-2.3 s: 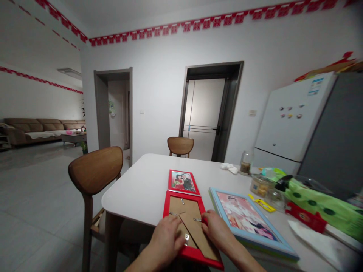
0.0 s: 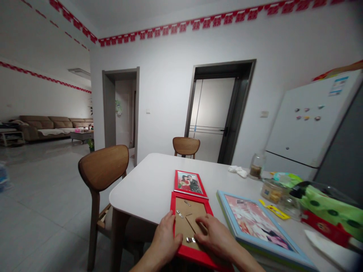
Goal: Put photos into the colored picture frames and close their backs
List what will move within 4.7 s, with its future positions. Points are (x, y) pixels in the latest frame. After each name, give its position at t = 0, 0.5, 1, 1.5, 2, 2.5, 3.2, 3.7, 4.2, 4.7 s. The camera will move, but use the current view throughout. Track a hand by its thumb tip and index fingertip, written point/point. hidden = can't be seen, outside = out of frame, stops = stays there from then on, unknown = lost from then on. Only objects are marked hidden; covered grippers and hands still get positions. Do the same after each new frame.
red picture frame: (194, 225) (196, 227) (196, 227) (194, 225) (202, 222) (195, 224) (197, 230) (198, 229) (198, 231) (201, 230)
brown backing board: (193, 225) (196, 222) (160, 203) (154, 208) (151, 209) stops
purple wedding photo with cream backing sheet: hidden hidden (194, 225) (193, 224) (199, 219) (175, 207) (173, 220) (174, 219) (183, 195) (204, 224)
left hand: (179, 236)/(176, 215) (182, 223)/(177, 209) (147, 202)/(148, 200) (143, 205)/(145, 194) (190, 226)/(185, 207) (167, 206)/(168, 190) (159, 238)/(164, 219) (167, 238)/(176, 225) (173, 203)/(177, 199) (184, 249)/(183, 222)
right hand: (198, 232)/(196, 223) (201, 220)/(197, 211) (213, 225)/(212, 218) (217, 232)/(216, 217) (220, 218)/(221, 206) (218, 230)/(216, 214) (220, 237)/(218, 229) (222, 239)/(220, 230) (197, 210)/(190, 209) (215, 215)/(206, 213)

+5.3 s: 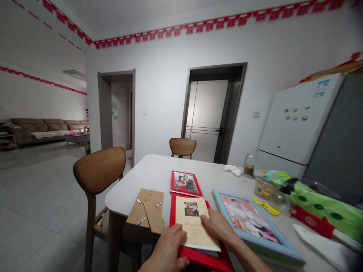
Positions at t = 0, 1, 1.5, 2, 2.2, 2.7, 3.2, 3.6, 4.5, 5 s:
red picture frame: (195, 229) (194, 228) (194, 227) (194, 227) (194, 227) (191, 224) (187, 221) (187, 219) (189, 224) (189, 224)
brown backing board: (147, 209) (147, 209) (143, 208) (154, 204) (180, 220) (195, 224) (187, 221) (187, 220) (187, 225) (185, 224)
left hand: (185, 265)/(188, 236) (186, 267)/(190, 246) (154, 235)/(158, 216) (146, 223)/(151, 209) (176, 237)/(180, 226) (195, 259)/(188, 229) (184, 256)/(188, 242) (186, 254)/(186, 240) (185, 257)/(183, 238) (185, 259)/(183, 237)
right hand: (204, 214)/(203, 216) (202, 221)/(206, 219) (161, 222)/(162, 212) (164, 218)/(160, 208) (196, 234)/(189, 223) (208, 244)/(201, 231) (201, 238)/(195, 229) (193, 245)/(186, 238) (200, 221)/(200, 227) (185, 218)/(181, 218)

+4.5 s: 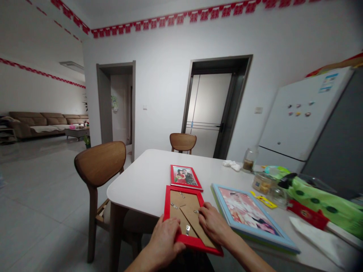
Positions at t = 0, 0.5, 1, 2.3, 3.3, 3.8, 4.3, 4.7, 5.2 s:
red picture frame: (188, 215) (188, 215) (187, 216) (188, 217) (247, 207) (245, 209) stops
red picture frame: (184, 176) (184, 176) (184, 176) (184, 176) (184, 176) (184, 176) (182, 191) (182, 203) (181, 204)
photo of couple in red dress and dark suit: (184, 176) (184, 176) (184, 176) (184, 176) (184, 176) (184, 176) (182, 190) (182, 202) hidden
left hand: (185, 246)/(183, 228) (184, 248)/(182, 228) (183, 250)/(181, 235) (191, 241)/(198, 232) (237, 227)/(237, 213) (188, 202)/(183, 191) (175, 221)/(175, 197) (193, 225)/(196, 215) (172, 208)/(161, 193)
right hand: (199, 213)/(199, 218) (185, 210)/(181, 210) (179, 208)/(175, 207) (208, 192)/(203, 194) (276, 217)/(268, 209) (200, 197)/(195, 187) (185, 206)/(176, 198) (203, 203)/(198, 197) (189, 213)/(189, 204)

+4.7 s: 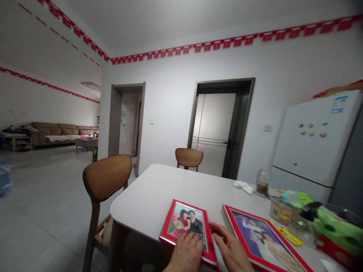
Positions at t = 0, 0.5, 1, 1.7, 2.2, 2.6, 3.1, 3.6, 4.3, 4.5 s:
red picture frame: (189, 227) (188, 229) (190, 237) (190, 238) (190, 238) (190, 237) (191, 241) (191, 241) (196, 247) (196, 247)
brown backing board: hidden (196, 229) (193, 233) (189, 234) (187, 233) (185, 231) (187, 237) (192, 239) (187, 226) (170, 218)
photo of couple in red dress and dark suit: (189, 226) hidden hidden hidden hidden hidden hidden hidden hidden (197, 235)
left hand: (202, 257)/(206, 244) (180, 233)/(167, 214) (179, 259)/(171, 233) outside/(177, 253) outside/(182, 243) outside/(186, 241) outside/(186, 245) outside/(185, 256) (174, 227)/(172, 215) (158, 219)/(156, 210)
right hand: (213, 231)/(207, 222) (198, 241)/(198, 230) (197, 255)/(193, 242) (185, 246)/(181, 247) (176, 223)/(176, 225) (186, 217)/(184, 216) (200, 232)/(195, 226) (203, 233)/(199, 232) (194, 231)/(190, 222) (199, 234)/(196, 225)

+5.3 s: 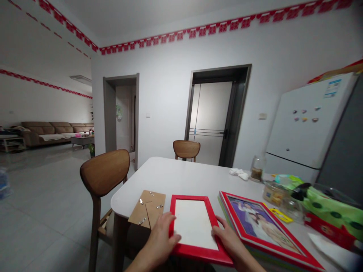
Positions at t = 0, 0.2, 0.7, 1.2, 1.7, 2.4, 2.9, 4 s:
photo of couple in red dress and dark suit: (192, 223) (194, 214) (165, 209) (162, 218) (163, 218) (164, 191) (192, 214) (191, 225)
left hand: (174, 234)/(174, 216) (201, 245)/(194, 218) (157, 214)/(155, 198) (150, 227)/(146, 217) (163, 242)/(169, 223) (155, 195)/(159, 194) (173, 216)/(167, 205) (185, 268)/(183, 248)

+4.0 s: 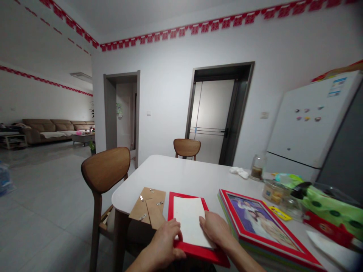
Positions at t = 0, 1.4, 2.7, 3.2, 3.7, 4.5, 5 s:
red picture frame: (192, 224) (192, 223) (190, 222) (190, 222) (190, 225) (190, 232) (188, 218)
brown backing board: (149, 207) (192, 220) (190, 221) (191, 221) (189, 224) (186, 229) (193, 218)
left hand: (185, 261)/(183, 242) (189, 236)/(195, 230) (185, 253)/(185, 232) (185, 254)/(184, 231) (185, 257)/(184, 235) (182, 271)/(183, 246) (191, 244)/(197, 233)
right hand: (202, 217)/(204, 219) (208, 238)/(204, 224) (204, 222)/(201, 226) (190, 250)/(183, 248) (179, 215)/(175, 216) (185, 201)/(186, 204) (214, 204)/(211, 205)

